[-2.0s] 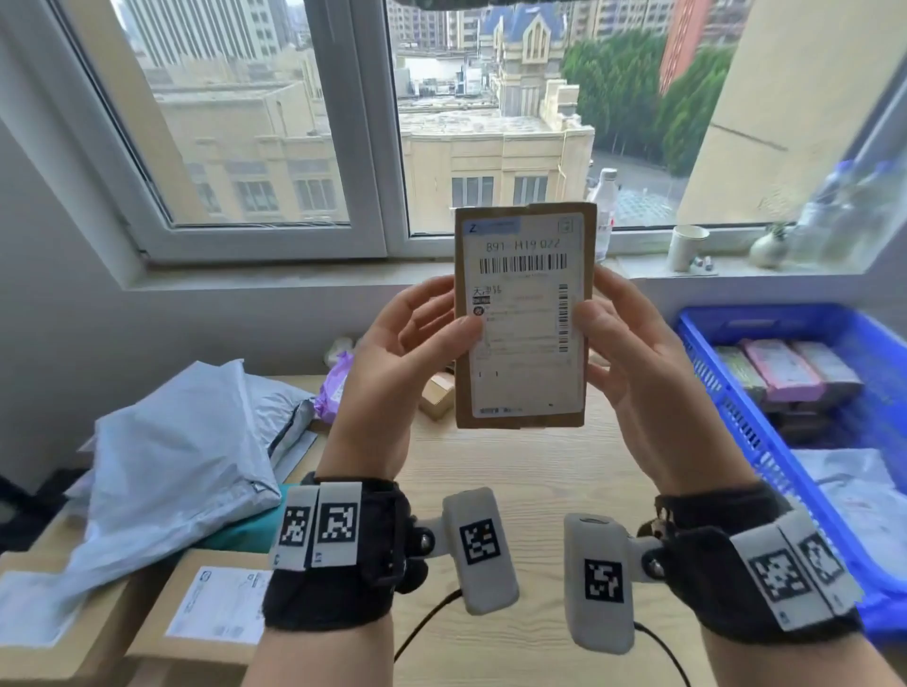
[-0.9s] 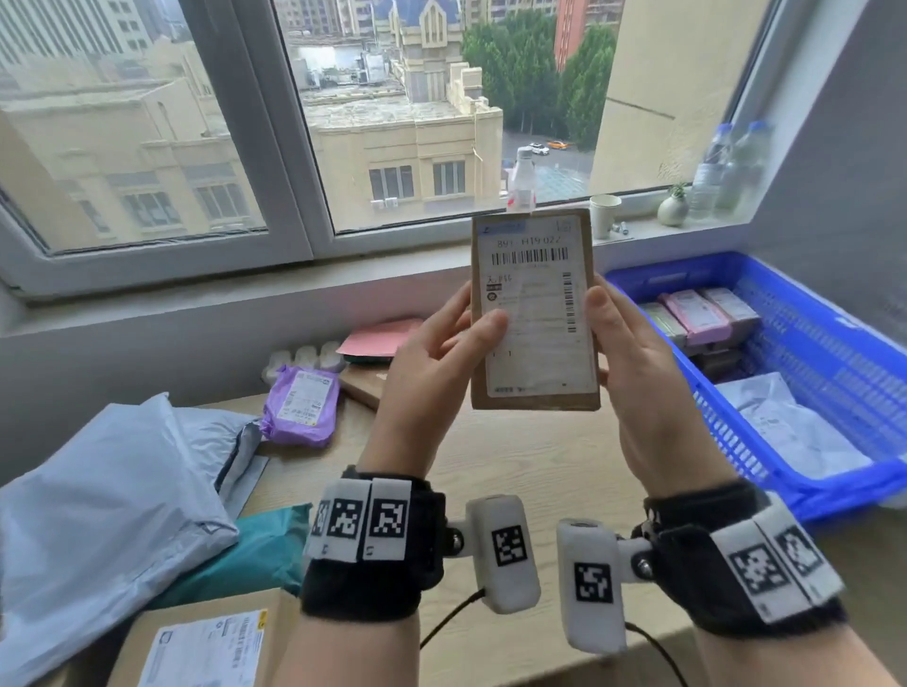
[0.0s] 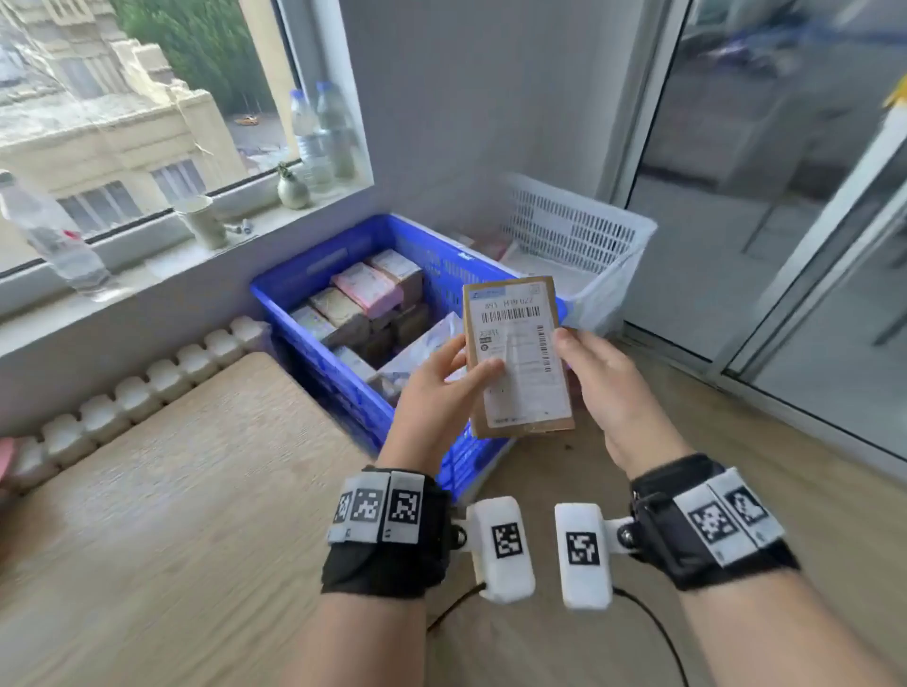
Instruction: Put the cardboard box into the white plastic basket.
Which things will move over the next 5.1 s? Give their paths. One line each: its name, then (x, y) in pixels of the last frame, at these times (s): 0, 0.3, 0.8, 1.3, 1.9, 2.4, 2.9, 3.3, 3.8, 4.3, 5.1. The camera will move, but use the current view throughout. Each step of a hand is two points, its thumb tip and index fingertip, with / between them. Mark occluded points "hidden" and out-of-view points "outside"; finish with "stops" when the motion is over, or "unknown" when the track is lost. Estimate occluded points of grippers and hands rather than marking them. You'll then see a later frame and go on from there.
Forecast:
small cardboard box with blue-marked label: (517, 357) (569, 329) (591, 252) (579, 219) (519, 226) (483, 240) (463, 256) (468, 254) (467, 256) (464, 257) (474, 227)
left hand: (499, 362)/(499, 335) (582, 306)/(565, 286) (593, 213)/(583, 218) (596, 184)/(584, 190) (528, 194)/(530, 182) (492, 208)/(493, 202) (473, 230)/(461, 224) (481, 230)/(467, 221) (480, 236)/(468, 226) (480, 237)/(467, 224) (492, 207)/(472, 204)
right hand: (557, 333)/(540, 338) (610, 294)/(602, 285) (621, 201)/(611, 196) (610, 174)/(601, 176) (538, 187)/(533, 193) (497, 207)/(494, 213) (480, 228)/(473, 231) (483, 229)/(479, 232) (488, 231)/(478, 224) (485, 234)/(476, 224) (501, 200)/(496, 196)

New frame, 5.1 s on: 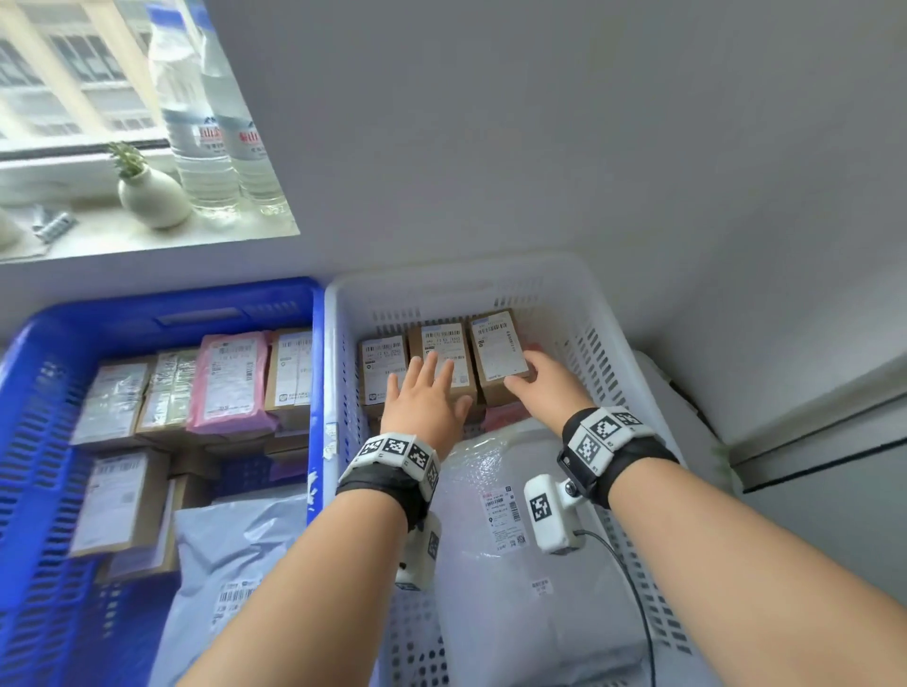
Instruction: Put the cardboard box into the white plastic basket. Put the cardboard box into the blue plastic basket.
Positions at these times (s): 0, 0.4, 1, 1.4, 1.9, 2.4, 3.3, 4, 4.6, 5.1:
left hand: (466, 391)/(447, 353) (352, 461)/(347, 386) outside outside unknown
right hand: (509, 376)/(522, 350) (432, 429)/(439, 377) outside outside unknown

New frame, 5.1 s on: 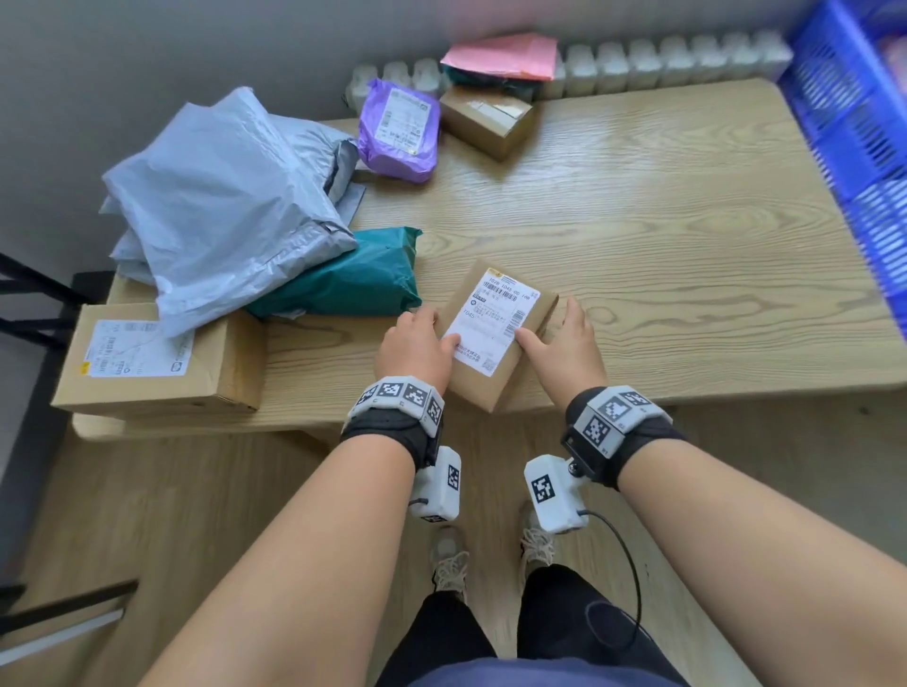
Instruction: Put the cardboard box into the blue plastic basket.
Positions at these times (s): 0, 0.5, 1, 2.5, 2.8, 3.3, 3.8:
cardboard box with yellow-marked label: (490, 329) (513, 315) (513, 187) outside outside (777, 41) outside
left hand: (454, 331)/(435, 312) (481, 327)/(478, 317) (455, 196)/(436, 191) outside outside (632, 5)/(628, 0) outside
right hand: (522, 329)/(569, 303) (542, 312)/(547, 311) (567, 186)/(570, 165) outside outside outside outside

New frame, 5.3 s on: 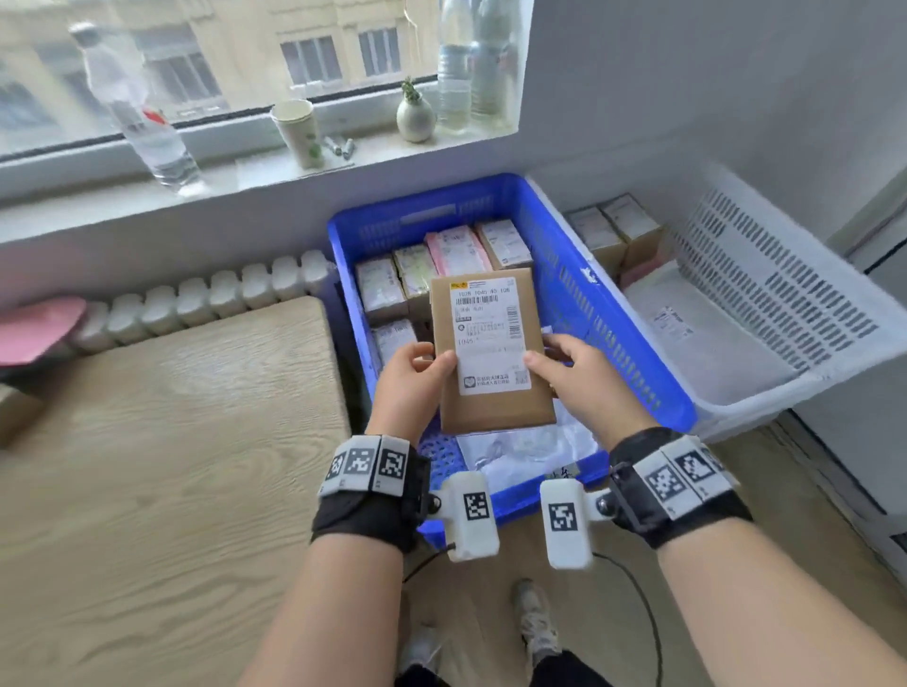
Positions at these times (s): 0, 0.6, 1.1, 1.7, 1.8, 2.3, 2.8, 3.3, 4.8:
cardboard box with yellow-marked label: (490, 348) (458, 397) (449, 415) (448, 429) (448, 425) (449, 431) (452, 449) stops
left hand: (454, 350)/(442, 350) (428, 411)/(426, 410) (424, 418)/(422, 431) (421, 435)/(418, 441) (422, 431)/(417, 432) (441, 441)/(429, 402) (449, 450)/(433, 409) (454, 460)/(430, 416) (445, 447)/(437, 456)
right hand: (527, 354)/(525, 340) (486, 403)/(478, 390) (471, 420)/(464, 423) (475, 433)/(468, 435) (473, 426)/(469, 415) (467, 419)/(450, 392) (494, 437)/(473, 424) (478, 443)/(464, 422) (474, 436)/(452, 426)

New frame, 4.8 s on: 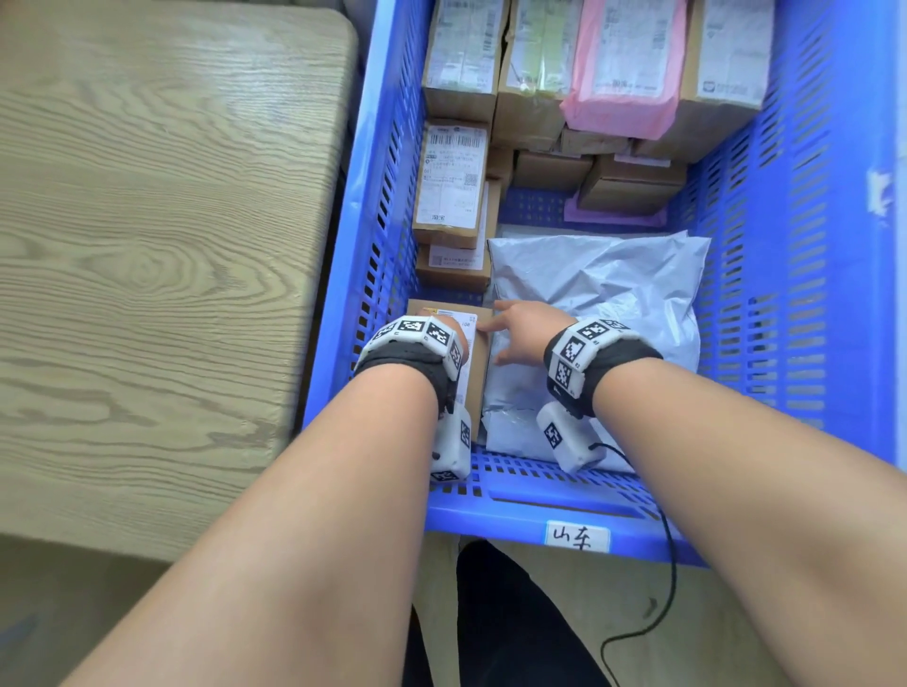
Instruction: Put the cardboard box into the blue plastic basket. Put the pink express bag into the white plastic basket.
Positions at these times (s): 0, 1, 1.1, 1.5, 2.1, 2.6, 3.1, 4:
cardboard box with yellow-marked label: (456, 361) (403, 404) (403, 404) hidden hidden hidden hidden hidden
left hand: (451, 348)/(438, 350) (76, 247)/(139, 150) outside outside outside outside outside outside
right hand: (495, 355)/(477, 323) (283, 216)/(322, 163) (113, 259)/(166, 203) outside outside outside outside outside

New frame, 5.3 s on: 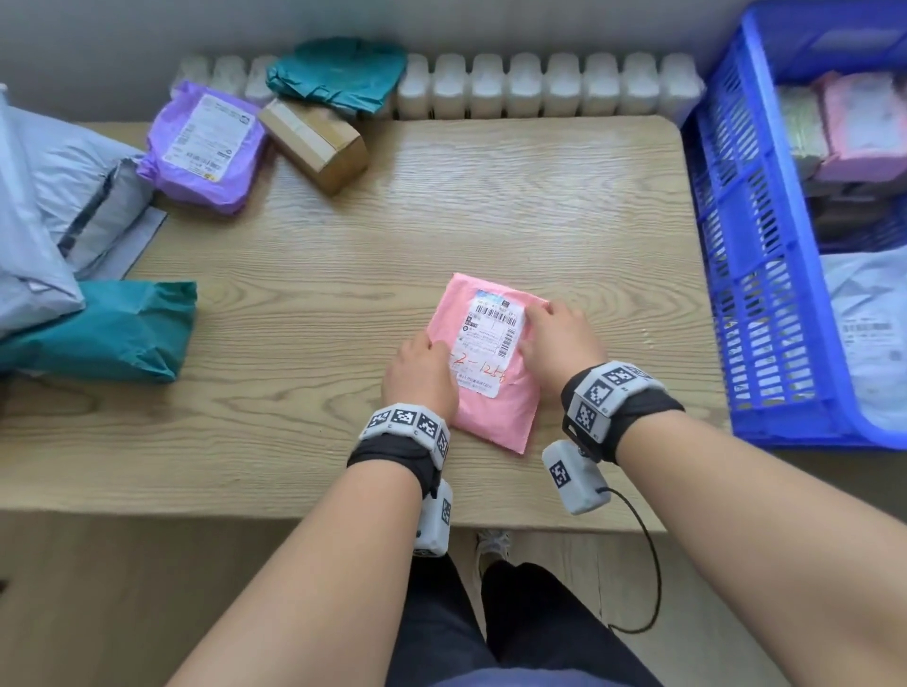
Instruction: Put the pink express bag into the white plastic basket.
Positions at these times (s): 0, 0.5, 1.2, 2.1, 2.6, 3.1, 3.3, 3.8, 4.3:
pink express bag: (486, 360) (485, 355) (491, 343) outside hidden hidden hidden outside outside
left hand: (443, 367)/(441, 355) (438, 354)/(419, 354) (443, 339)/(439, 348) outside unknown
right hand: (526, 337)/(530, 307) (522, 341)/(545, 334) (544, 327)/(540, 333) outside unknown

